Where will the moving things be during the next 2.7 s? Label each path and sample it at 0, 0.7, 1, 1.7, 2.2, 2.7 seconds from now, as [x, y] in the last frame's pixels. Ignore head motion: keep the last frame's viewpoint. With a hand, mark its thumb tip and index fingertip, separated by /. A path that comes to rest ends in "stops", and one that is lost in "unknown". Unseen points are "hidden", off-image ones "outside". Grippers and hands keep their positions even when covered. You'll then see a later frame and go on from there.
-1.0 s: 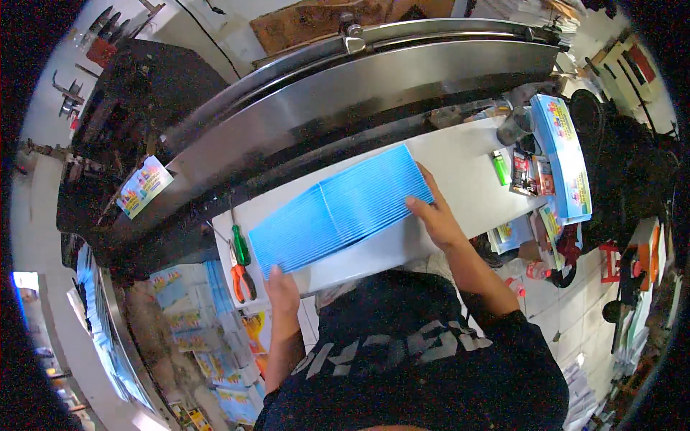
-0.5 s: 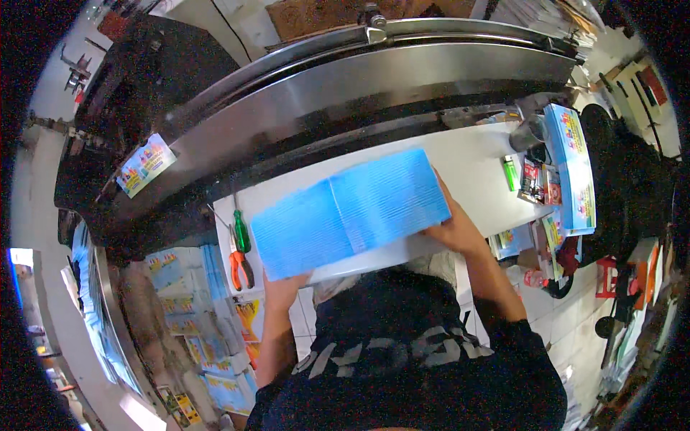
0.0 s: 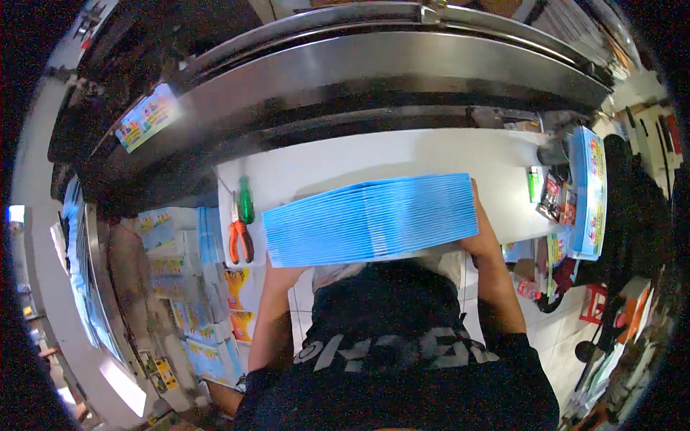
left hand: [315, 241]/[292, 214] [305, 238]/[296, 216] [306, 239]/[299, 221] [302, 238]/[296, 223] [305, 236]/[299, 220] [291, 234]/[284, 222]
right hand: [436, 219]/[449, 179] [440, 213]/[448, 192] [439, 217]/[447, 191] [427, 193]/[427, 185] [421, 186]/[427, 175] [524, 216]/[534, 207]

